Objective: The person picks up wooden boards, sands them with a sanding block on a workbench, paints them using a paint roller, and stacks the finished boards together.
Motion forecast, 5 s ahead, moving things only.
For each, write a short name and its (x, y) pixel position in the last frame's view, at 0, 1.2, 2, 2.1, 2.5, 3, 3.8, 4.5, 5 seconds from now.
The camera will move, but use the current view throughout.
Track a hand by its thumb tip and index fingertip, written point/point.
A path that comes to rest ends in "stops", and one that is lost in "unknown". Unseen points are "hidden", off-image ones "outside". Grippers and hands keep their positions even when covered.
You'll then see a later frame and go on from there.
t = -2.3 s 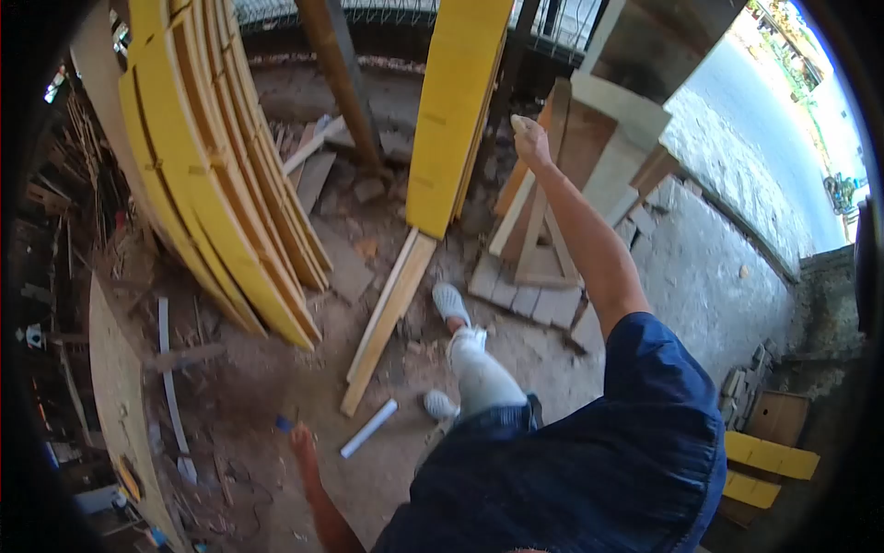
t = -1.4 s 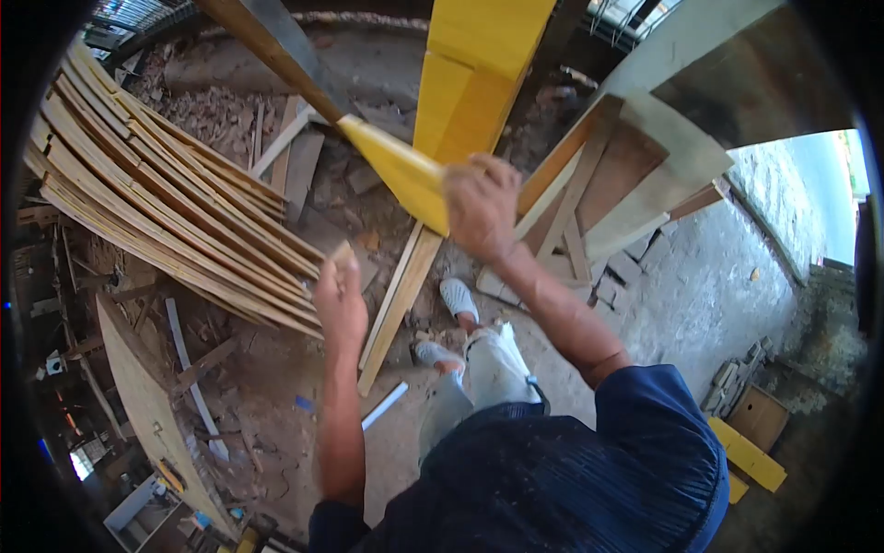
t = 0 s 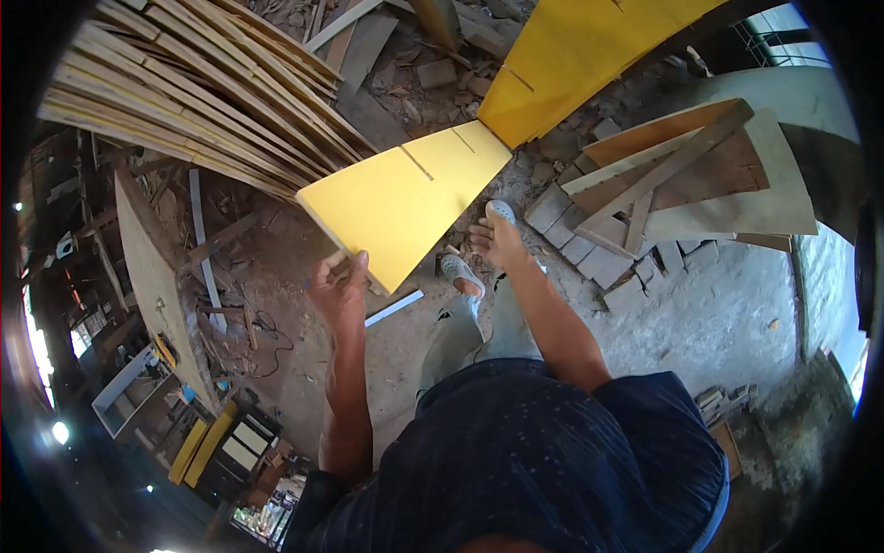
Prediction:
yellow slotted wooden board: (412, 194) (356, 395) (318, 470) (313, 469) (291, 470) (252, 460) (197, 413) (195, 385) (209, 373)
left hand: (361, 254)/(350, 252) (355, 484)/(352, 480) (359, 516)/(358, 514) (353, 510)/(351, 509) (325, 506)/(324, 506) (273, 494)/(273, 492) (204, 444)/(204, 442) (192, 419)/(196, 418) (187, 415)/(194, 415)
right hand: (483, 204)/(478, 216) (378, 404)/(378, 403) (318, 470)/(316, 465) (310, 467)/(309, 464) (287, 463)/(287, 463) (249, 455)/(250, 453) (199, 410)/(199, 408) (189, 382)/(188, 378) (165, 301)/(158, 295)

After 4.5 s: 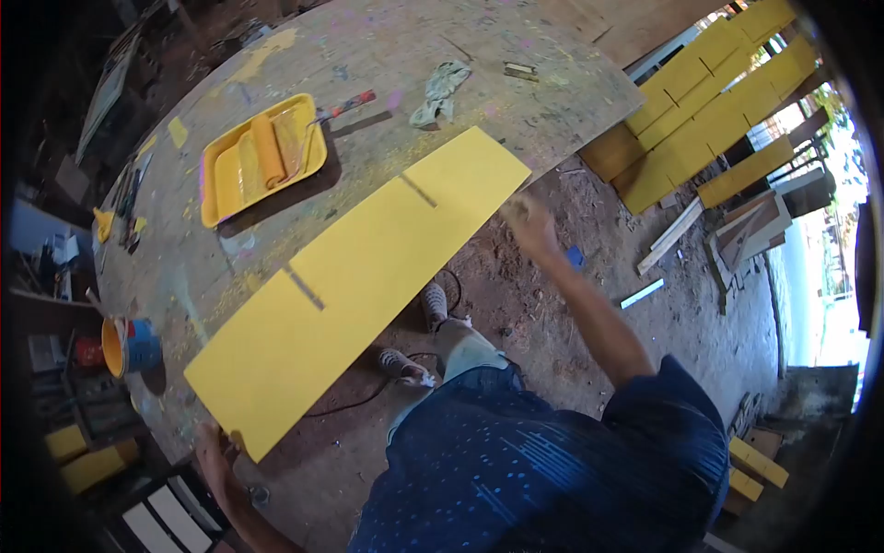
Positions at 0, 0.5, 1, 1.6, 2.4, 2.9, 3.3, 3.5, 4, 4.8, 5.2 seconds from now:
yellow slotted wooden board: (352, 283) (392, 287) (389, 295) (382, 277) (379, 293) (374, 290) (366, 270) (375, 265) (360, 246) (336, 242) (317, 250)
sanding block: (519, 71) (513, 67) (453, 169) (416, 146) (394, 151) (460, 153) (477, 115) (449, 142) (282, 256) (363, 180) (292, 204)
left hand: (204, 426)/(222, 427) (188, 395)/(221, 412) (177, 408)/(214, 429) (184, 392)/(210, 413) (201, 424)/(179, 442) (187, 429)/(166, 428) (167, 375)/(162, 392) (171, 371)/(173, 376) (158, 355)/(193, 364) (195, 330)/(214, 348) (192, 316)/(209, 341)
right hand: (510, 209)/(512, 199) (512, 78)/(508, 63) (463, 184)/(459, 162) (416, 163)/(422, 133) (378, 162)/(393, 161) (459, 177)/(468, 160) (462, 126)/(472, 123) (462, 145)/(465, 132) (311, 260)/(304, 235) (359, 196)/(372, 172) (298, 220)/(300, 187)

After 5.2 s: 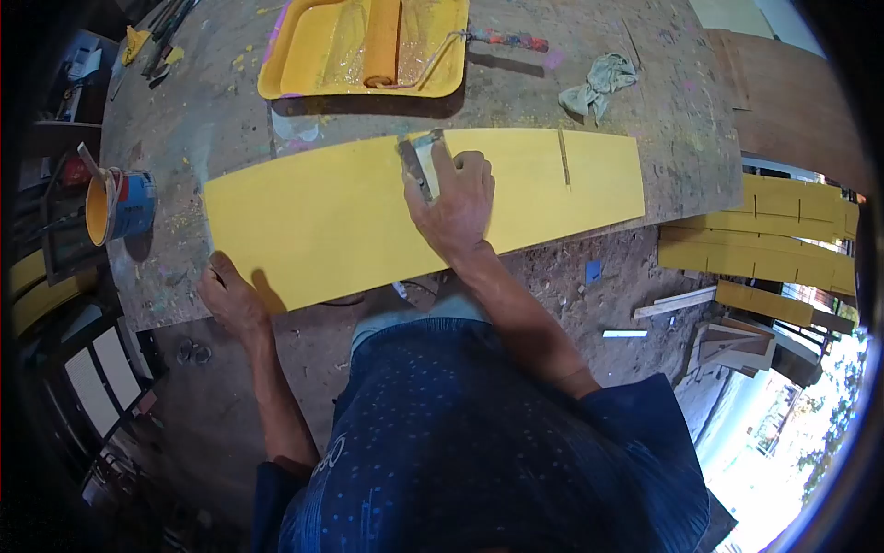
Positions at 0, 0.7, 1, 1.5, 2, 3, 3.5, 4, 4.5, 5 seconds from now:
yellow slotted wooden board: (414, 214) (410, 232) (432, 217) (465, 203) (480, 197) (405, 224) (401, 221) (419, 222) (473, 201) (470, 186)
sanding block: (423, 162) (426, 184) (490, 209) (623, 176) (655, 201) (275, 263) (213, 219) (283, 296) (363, 281) (605, 149)
left hand: (217, 252)/(230, 275) (227, 267)/(240, 289) (231, 271)/(243, 289) (231, 271)/(248, 285) (253, 272)/(218, 260) (201, 293)/(253, 263) (219, 285)/(256, 257) (195, 261)/(258, 263) (246, 242)/(253, 243) (267, 275)/(230, 266)
right hand: (416, 179)/(442, 141) (415, 206)/(431, 178) (477, 216)/(496, 198) (610, 168)/(618, 174) (640, 197)/(645, 195) (288, 283)/(275, 255) (233, 222)/(232, 197) (291, 319)/(274, 292) (378, 296)/(373, 265) (595, 156)/(599, 148)

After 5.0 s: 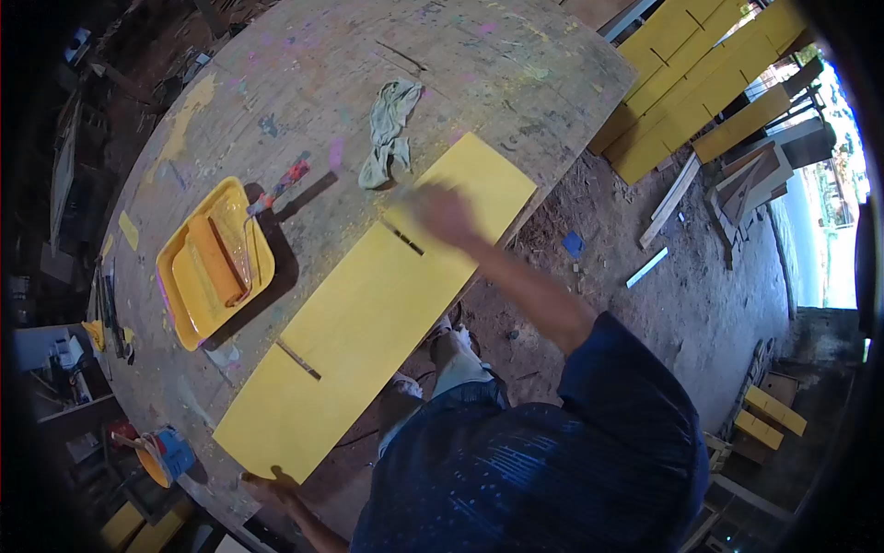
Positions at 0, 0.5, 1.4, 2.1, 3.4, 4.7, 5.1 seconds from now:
yellow slotted wooden board: (362, 307) (380, 320) (378, 342) (382, 330) (339, 353) (296, 427) (314, 431)
sanding block: (410, 203) (401, 228) (489, 91) stops
pale cloth rag: (389, 131) (389, 131) (382, 147) (516, 116) (401, 116) (390, 114) (390, 114)
yellow paint roller: (220, 259) (220, 259) (220, 259) (220, 259) (220, 259) (278, 491) (251, 496)
left hand: (263, 465)/(239, 470) (260, 492)/(268, 482) (264, 495)/(287, 486) (257, 474)/(273, 474) (235, 489)/(262, 473) (222, 511)/(260, 484) (228, 512)/(254, 480)
right hand: (419, 209)/(419, 196) (413, 240)/(401, 222) (387, 126)/(389, 121) (520, 141)/(518, 126) (373, 121)/(370, 84) (314, 450)/(283, 446) (295, 472)/(268, 462)

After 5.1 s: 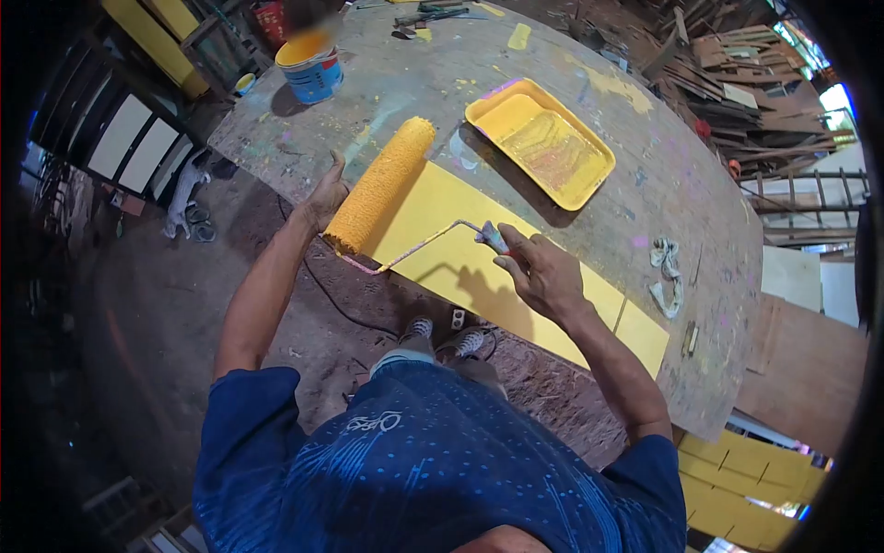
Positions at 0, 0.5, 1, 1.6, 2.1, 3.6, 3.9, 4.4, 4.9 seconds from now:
yellow slotted wooden board: (490, 270) (508, 274) (527, 288) (540, 307) (538, 307) (525, 318) (531, 324) (535, 311) (522, 303)
yellow paint roller: (380, 187) (437, 218) (574, 309) (608, 330) (689, 370) (633, 335) (685, 364) (644, 344) (501, 247)
left hand: (334, 147)/(389, 190) (342, 142)/(389, 200) (361, 150)/(389, 206) (372, 169)/(382, 223) (375, 165)/(361, 217) (378, 203)/(377, 248) (376, 202)/(375, 244) (388, 197)/(377, 240) (357, 195)/(373, 239)
right hand: (503, 262)/(507, 232) (552, 288)/(550, 261) (651, 365)/(648, 342) (661, 378)/(662, 356) (722, 396)/(721, 382) (674, 369)/(672, 348) (716, 392)/(715, 378) (690, 375)/(688, 356) (590, 305)/(586, 279)

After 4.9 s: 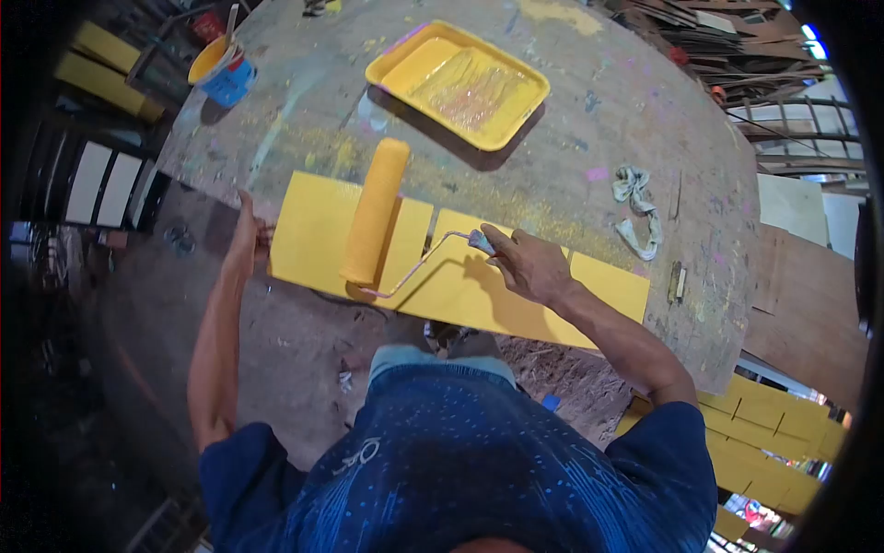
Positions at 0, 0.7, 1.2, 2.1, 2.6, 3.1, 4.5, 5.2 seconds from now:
yellow slotted wooden board: (442, 265) (449, 270) (458, 268) hidden hidden (815, 426) outside outside
yellow paint roller: (376, 212) (472, 88) (482, 98) (482, 98) (482, 98) (482, 98) hidden hidden
left hand: (242, 192)/(270, 228) (254, 192)/(279, 225) (190, 165)/(239, 200) unknown
right hand: (506, 261)/(496, 230) (552, 128)/(552, 108) (541, 376)/(560, 379) (719, 506)/(731, 526) unknown

